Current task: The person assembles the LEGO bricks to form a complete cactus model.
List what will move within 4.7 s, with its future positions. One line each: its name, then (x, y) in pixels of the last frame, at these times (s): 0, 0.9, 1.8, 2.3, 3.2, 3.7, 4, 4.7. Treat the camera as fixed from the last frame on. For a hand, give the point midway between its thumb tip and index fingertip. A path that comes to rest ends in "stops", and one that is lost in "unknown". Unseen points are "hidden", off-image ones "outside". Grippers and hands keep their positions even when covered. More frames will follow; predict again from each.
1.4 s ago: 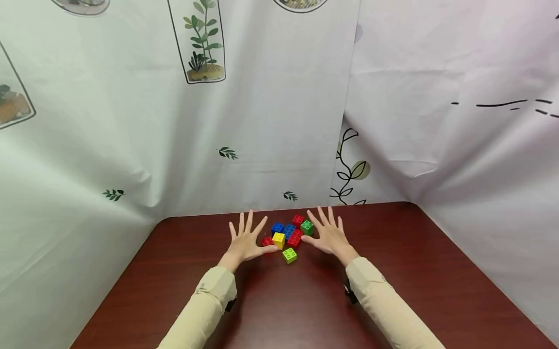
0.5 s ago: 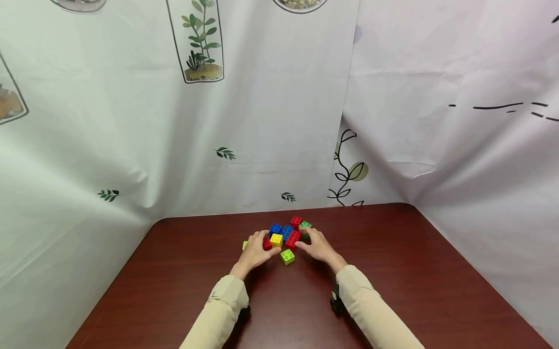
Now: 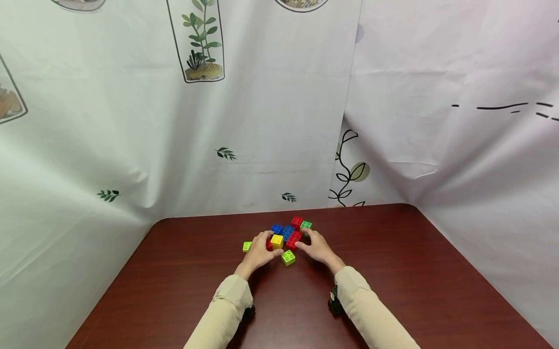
yellow square brick: (277, 241) (278, 242) (282, 236) (287, 247) (294, 258) (289, 257) (288, 259) (286, 265)
long red brick: (293, 239) (294, 239) (303, 241) (306, 239) (300, 234) (298, 237) (296, 241) (292, 250)
left hand: (274, 244) (274, 245) (278, 239) (284, 250) (290, 259) (285, 259) (284, 261) (283, 264)
right hand: (295, 239) (292, 242) (303, 239) (305, 235) (302, 229) (300, 233) (296, 237) (291, 246)

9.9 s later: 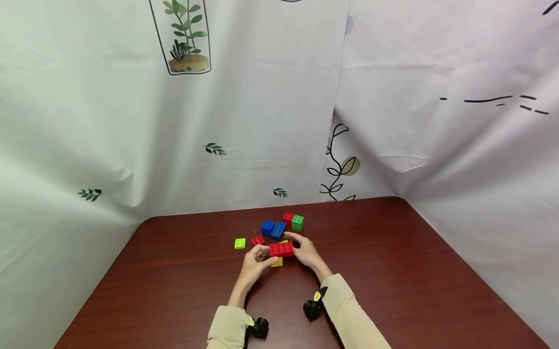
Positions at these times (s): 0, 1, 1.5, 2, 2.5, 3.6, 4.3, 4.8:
lime green square brick: (284, 241) (287, 242) (291, 240) (297, 237) (295, 231) (286, 233) (278, 239) (276, 243)
right hand: (281, 243) (283, 247) (287, 242) (293, 239) (291, 233) (280, 234) (271, 242) (270, 245)

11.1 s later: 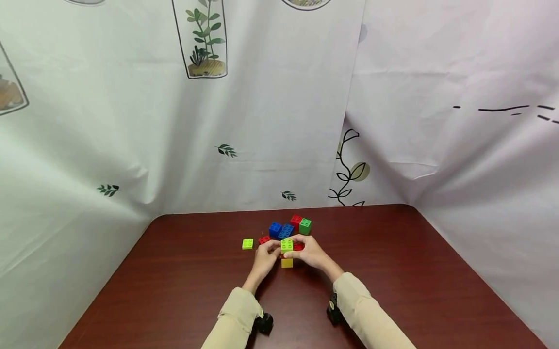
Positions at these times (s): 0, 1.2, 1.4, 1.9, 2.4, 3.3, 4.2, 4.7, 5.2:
long blue brick: (286, 231) (286, 231) (286, 231) (286, 231) (282, 234) (282, 232) (275, 228) (272, 231) (274, 233)
small red square brick: (264, 239) (261, 236) (259, 234) (258, 235) (254, 232) stops
left hand: (278, 250) (277, 240) (276, 238) (281, 235) (276, 238) (275, 234) (266, 229) stops

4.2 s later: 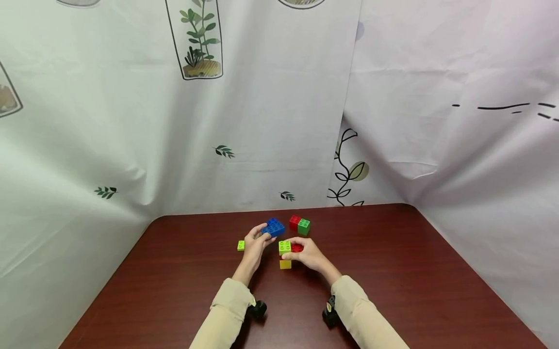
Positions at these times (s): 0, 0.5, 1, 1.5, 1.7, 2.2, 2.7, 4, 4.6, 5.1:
long blue brick: (273, 230) (271, 233) (272, 234) (271, 236) (270, 236) (270, 237) (271, 239) (278, 241) stops
left hand: (264, 231) (263, 232) (264, 234) (263, 235) (262, 236) (263, 236) (265, 239) (272, 241) stops

